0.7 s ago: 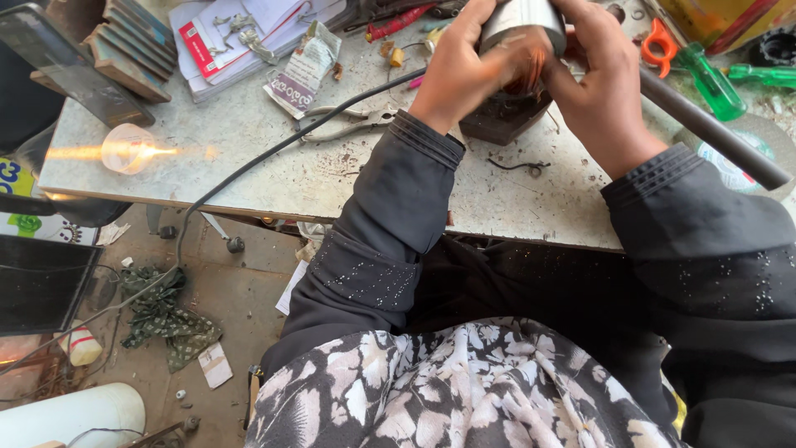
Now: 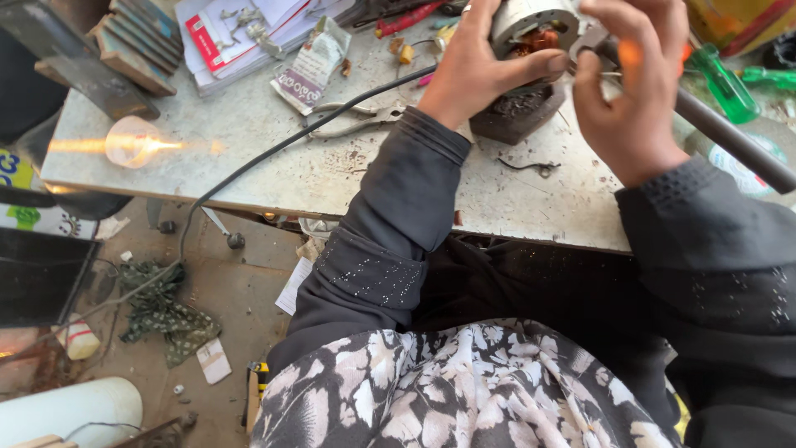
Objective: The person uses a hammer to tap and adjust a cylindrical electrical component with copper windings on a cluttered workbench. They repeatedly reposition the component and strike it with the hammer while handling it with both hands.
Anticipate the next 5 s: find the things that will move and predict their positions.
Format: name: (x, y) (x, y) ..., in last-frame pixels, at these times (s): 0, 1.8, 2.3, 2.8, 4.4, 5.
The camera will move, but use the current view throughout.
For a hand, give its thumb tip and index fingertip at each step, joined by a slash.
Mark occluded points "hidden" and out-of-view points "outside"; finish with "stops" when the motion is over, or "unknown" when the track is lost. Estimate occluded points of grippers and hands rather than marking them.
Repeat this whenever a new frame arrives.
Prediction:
cylindrical motor stator with copper windings: (535, 32) (592, 64) (559, 57) (544, 56) (586, 72) (595, 79)
left hand: (554, 69)/outside (595, 23)/outside (549, 9)/(601, 20) outside/(589, 18) (588, 36)/(603, 0) (594, 33)/(613, 16)

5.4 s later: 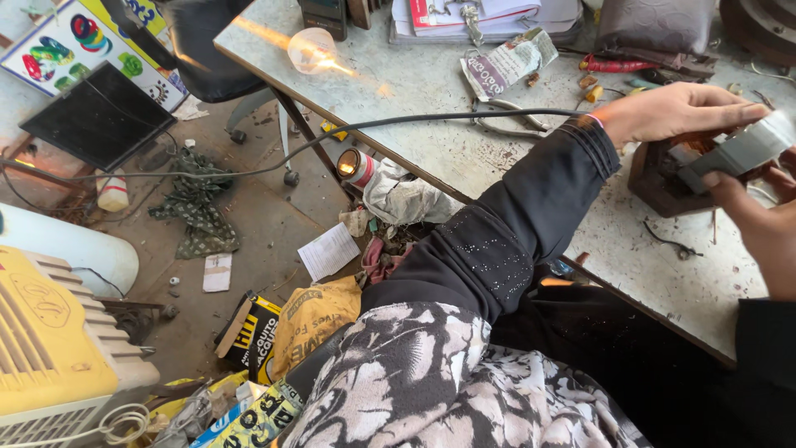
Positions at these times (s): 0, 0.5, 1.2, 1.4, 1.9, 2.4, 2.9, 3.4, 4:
cylindrical motor stator with copper windings: (731, 153) (732, 153) (744, 132) (748, 123) (741, 128) (735, 140) (740, 142) (742, 139) (749, 139)
left hand: (742, 120)/(750, 121) (740, 123)/(699, 118) (769, 123)/(730, 96) (776, 102)/outside (766, 79)/outside (783, 88)/outside (776, 92)/outside (777, 88)/outside (783, 85)/outside
right hand: (713, 178)/(743, 146) (745, 182)/(752, 178) (782, 137)/outside outside outside outside outside outside (775, 143)/(795, 130)

